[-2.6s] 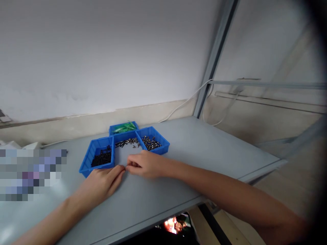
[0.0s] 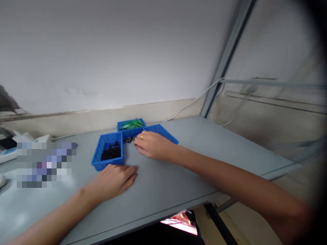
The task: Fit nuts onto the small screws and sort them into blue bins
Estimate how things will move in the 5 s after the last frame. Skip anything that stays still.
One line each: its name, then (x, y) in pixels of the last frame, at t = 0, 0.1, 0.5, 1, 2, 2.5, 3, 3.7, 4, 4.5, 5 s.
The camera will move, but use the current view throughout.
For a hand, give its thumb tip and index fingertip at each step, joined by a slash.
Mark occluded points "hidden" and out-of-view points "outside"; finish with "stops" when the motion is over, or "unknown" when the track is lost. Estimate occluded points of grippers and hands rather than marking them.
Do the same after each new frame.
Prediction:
left hand: (135, 176)/(134, 177) (134, 176)/(133, 178) (133, 178)/(134, 179) (133, 176)/(130, 180) (133, 172)/(130, 175) (132, 171)/(130, 175) (132, 172)/(130, 177) (134, 171)/(133, 170) (134, 172)/(133, 171) (134, 173)/(133, 171) (133, 172)/(134, 168)
right hand: (138, 146)/(138, 146) (133, 149)/(131, 149) (132, 147)/(130, 147) (138, 157)/(136, 158) (139, 169)/(134, 165) (137, 168)/(136, 170) (140, 169)/(137, 169) (140, 167)/(140, 173) (139, 168)/(142, 174) (141, 171)/(138, 170) (143, 167)/(141, 173)

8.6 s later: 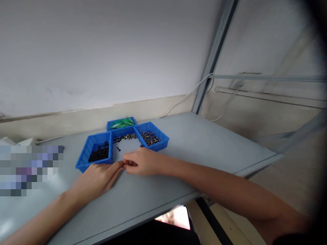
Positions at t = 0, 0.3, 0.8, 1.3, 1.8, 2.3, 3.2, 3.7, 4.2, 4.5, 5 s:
left hand: (120, 171)/(123, 167) (119, 171)/(122, 166) (121, 171)/(119, 171) (121, 171)/(120, 170) (121, 173)/(120, 172) (121, 173)/(119, 175) (120, 172)/(121, 169) (121, 173)/(121, 172) (120, 173)/(122, 168) stops
right hand: (128, 168)/(131, 168) (127, 168)/(130, 168) (126, 165)/(129, 170) (127, 168)/(126, 167) (126, 168)/(128, 171) (124, 168)/(129, 174) (123, 168)/(129, 173) (123, 175)/(127, 171) (123, 169)/(129, 173) (124, 168)/(130, 173) (124, 170)/(125, 170)

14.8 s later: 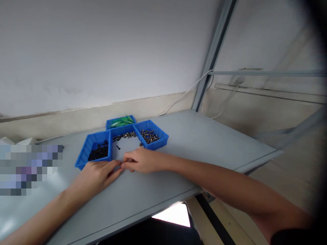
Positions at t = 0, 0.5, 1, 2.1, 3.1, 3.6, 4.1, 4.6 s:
right hand: (123, 167)/(128, 169) (123, 170)/(127, 170) (125, 169)/(127, 169) (122, 174)/(124, 168) (127, 168)/(129, 169) (129, 167)/(130, 169) (126, 164)/(127, 166) (125, 166)/(127, 166)

